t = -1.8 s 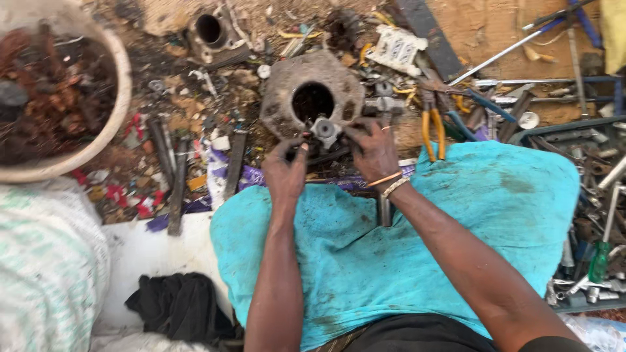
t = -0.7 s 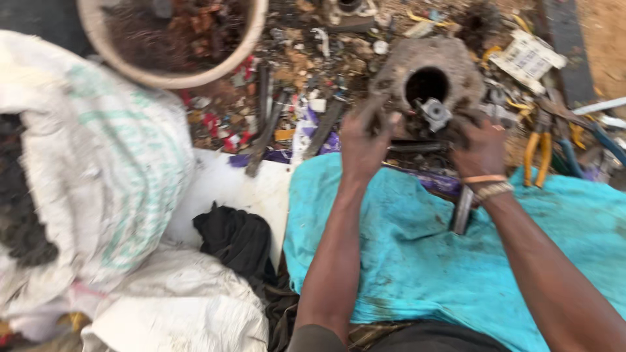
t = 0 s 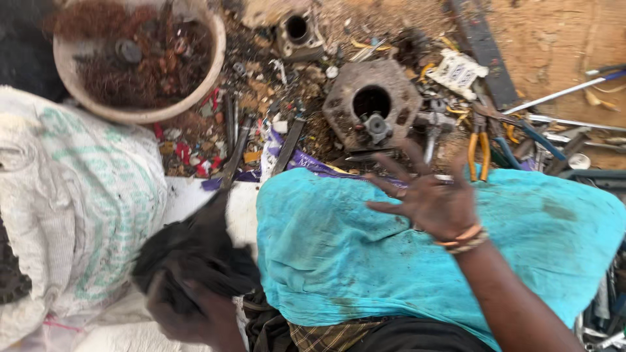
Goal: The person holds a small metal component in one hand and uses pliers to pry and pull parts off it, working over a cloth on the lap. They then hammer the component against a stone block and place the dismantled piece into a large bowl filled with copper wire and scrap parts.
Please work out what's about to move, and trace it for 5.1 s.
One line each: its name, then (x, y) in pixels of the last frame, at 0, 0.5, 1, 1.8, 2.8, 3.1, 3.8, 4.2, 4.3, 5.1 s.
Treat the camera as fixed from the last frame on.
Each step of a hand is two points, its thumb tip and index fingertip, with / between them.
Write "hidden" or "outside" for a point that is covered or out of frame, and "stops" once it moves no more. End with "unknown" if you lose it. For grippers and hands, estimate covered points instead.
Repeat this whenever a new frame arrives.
black rag: (196, 259) (367, 182) (166, 227) (197, 232) stops
blue-handled snips: (509, 127) (509, 127) (494, 122) (485, 174) (383, 195) (381, 192) (376, 196) (411, 222) (419, 224) (433, 202)
left hand: (188, 278)/(170, 278) (391, 193)/(378, 164) (158, 207)/(142, 198) (358, 143)/(356, 135) (354, 145)/(356, 138) (355, 147)/(358, 140) (359, 143)/(360, 137) (215, 103)/(175, 101) (159, 91)/(107, 75) (390, 139)/(392, 133)
right hand: (463, 149)/(401, 140) (387, 200)/(355, 189) (484, 141)/(498, 119) (454, 195)/(448, 175) (384, 197)/(360, 188) (382, 198)/(361, 185) (371, 197)/(357, 194) (420, 226)/(386, 221) (429, 225)/(396, 218) (436, 210)/(411, 199)

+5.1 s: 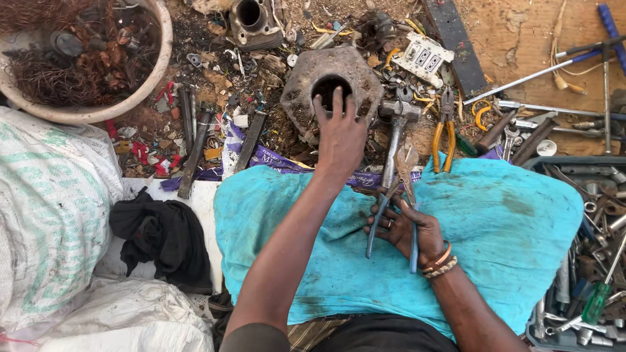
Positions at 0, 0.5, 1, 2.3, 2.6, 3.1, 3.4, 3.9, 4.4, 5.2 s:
small grey metal motor component: (338, 117) (338, 115) (343, 153) (330, 119) (330, 117) (334, 117) (332, 117) (333, 117) (329, 115) (333, 122)
blue-handled snips: (399, 196) (396, 196) (379, 204) (338, 185) (340, 179) (345, 180) (345, 178) (341, 178) (346, 182) (493, 137)
left hand: (357, 131)/(358, 125) (327, 120)/(327, 115) (334, 141)/(330, 135) (308, 115)/(305, 113) (309, 116)/(305, 115) (309, 114)/(307, 114) (307, 112)/(305, 113) (311, 116)/(308, 115) (295, 116)/(296, 113) (360, 145)/(318, 101)
right hand: (403, 203)/(381, 192) (401, 201)/(378, 189) (380, 216)/(358, 202) (335, 192)/(319, 186) (334, 189)/(326, 180) (338, 187)/(335, 185) (339, 188)/(336, 185) (335, 182)/(333, 185) (346, 195)/(334, 186) (489, 112)/(492, 117)

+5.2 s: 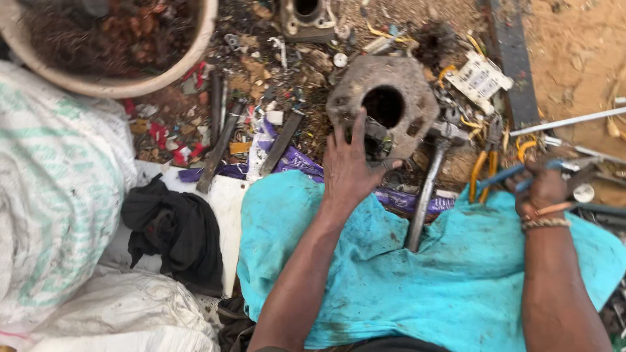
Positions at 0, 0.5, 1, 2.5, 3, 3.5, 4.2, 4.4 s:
small grey metal motor component: (376, 137) (361, 134) (352, 121) (373, 139) stops
black rag: (176, 232) (176, 232) (176, 232) (176, 228) (264, 272) (188, 305) (176, 304) (209, 269)
blue-handled snips: (528, 173) (512, 163) stops
left hand: (398, 165)/(361, 111) (381, 152)/(342, 95) (378, 140)/(339, 99) (211, 210)/(165, 195) (257, 285)/(241, 260) (192, 299)/(164, 258) (155, 307)/(139, 276) (200, 245)/(180, 237)
right hand: (529, 148)/(529, 152) (485, 303)/(470, 272) (486, 258)/(479, 230) (421, 230)/(413, 215) (280, 251)/(261, 209) (198, 315)/(180, 262) outside/(219, 323) (281, 347)/(258, 324)

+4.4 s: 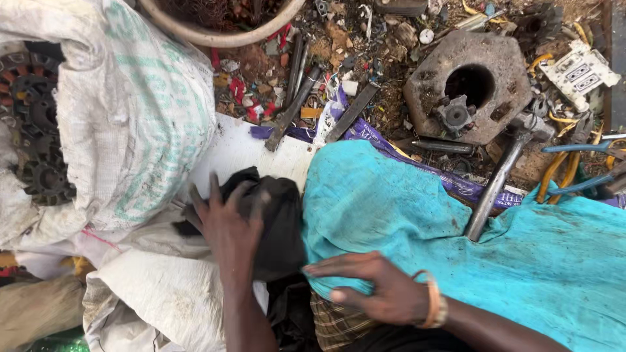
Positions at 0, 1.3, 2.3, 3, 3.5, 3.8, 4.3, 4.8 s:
black rag: (266, 220) (244, 201) stops
flat steel chisel: (352, 111) (386, 55) (469, 98) (503, 108) (495, 111) (501, 112) (500, 122) (500, 120)
steel-handled hammer: (500, 176) (500, 176) (500, 176) (488, 184) (489, 182) stops
left hand: (259, 197)/(243, 186) (405, 67)/(392, 49) (501, 113)/(498, 104) (522, 129)/(532, 115) (520, 131)/(523, 121) (524, 134)/(530, 123) (518, 142)/(525, 126) (504, 138)/(517, 109)
right hand: (333, 297)/(310, 275) (446, 262)/(426, 243) (493, 205)/(487, 198) (464, 198)/(483, 185) (465, 197)/(483, 186) (467, 196)/(484, 184) stops

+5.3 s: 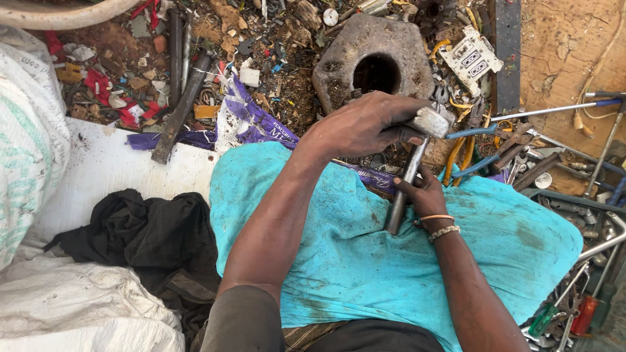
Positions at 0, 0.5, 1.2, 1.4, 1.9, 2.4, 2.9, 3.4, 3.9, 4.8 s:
flat steel chisel: (421, 121) (428, 122) (425, 117) (423, 115) (421, 110) (413, 106) (425, 111) (420, 109) (430, 105) (413, 113)
steel-handled hammer: (410, 169) (451, 185) (518, 204) (504, 201) (490, 191) (605, 222) (540, 197) (529, 195) (511, 187) (621, 323)
left hand: (413, 140)/(431, 109) (406, 131)/(426, 110) (409, 126)/(414, 116) (408, 123)/(424, 104) (410, 119)/(411, 107) (402, 119)/(409, 95) (406, 124)/(409, 108) (405, 132)/(412, 105) (402, 118)/(418, 97) (402, 125)/(403, 108)
right hand: (396, 178)/(403, 165) (423, 207)/(439, 194) (479, 231)/(472, 212) (494, 221)/(488, 214) (478, 214)/(479, 215) (567, 251)/(567, 236) (520, 229)/(516, 206) (507, 217)/(504, 208) (504, 199)/(503, 207) outside/(623, 321)

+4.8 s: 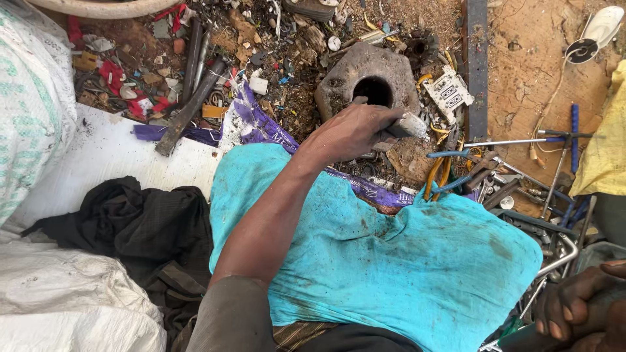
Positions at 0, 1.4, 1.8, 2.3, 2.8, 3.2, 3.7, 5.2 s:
small grey metal motor component: hidden hidden hidden hidden (354, 120) (354, 120) (347, 124) (366, 101)
flat steel chisel: (404, 125) (401, 116) (406, 120) (413, 120) (326, 63) (270, 103) (281, 104) (281, 104)
steel-handled hammer: (577, 318) (519, 242) (503, 240) (508, 226) (408, 223) (407, 220) (414, 224) (414, 224)
yellow-handled pliers: (441, 169) (441, 169) (441, 169) (441, 169) (441, 169) (441, 169) (444, 158) (401, 176)
left hand: (392, 137)/(394, 122) (390, 134)/(393, 116) (391, 133)/(396, 120) (396, 133)/(395, 122) (335, 79)/(327, 68) (272, 90)/(259, 90) (337, 160)/(348, 98) (373, 144)/(364, 91)
right hand: (597, 265)/(578, 316) (504, 258)/(488, 250) (491, 253)/(476, 246) (503, 245)/(483, 237) (396, 217)/(387, 219) (377, 235)/(391, 232) (414, 159)/(425, 149) (385, 195)/(379, 189)

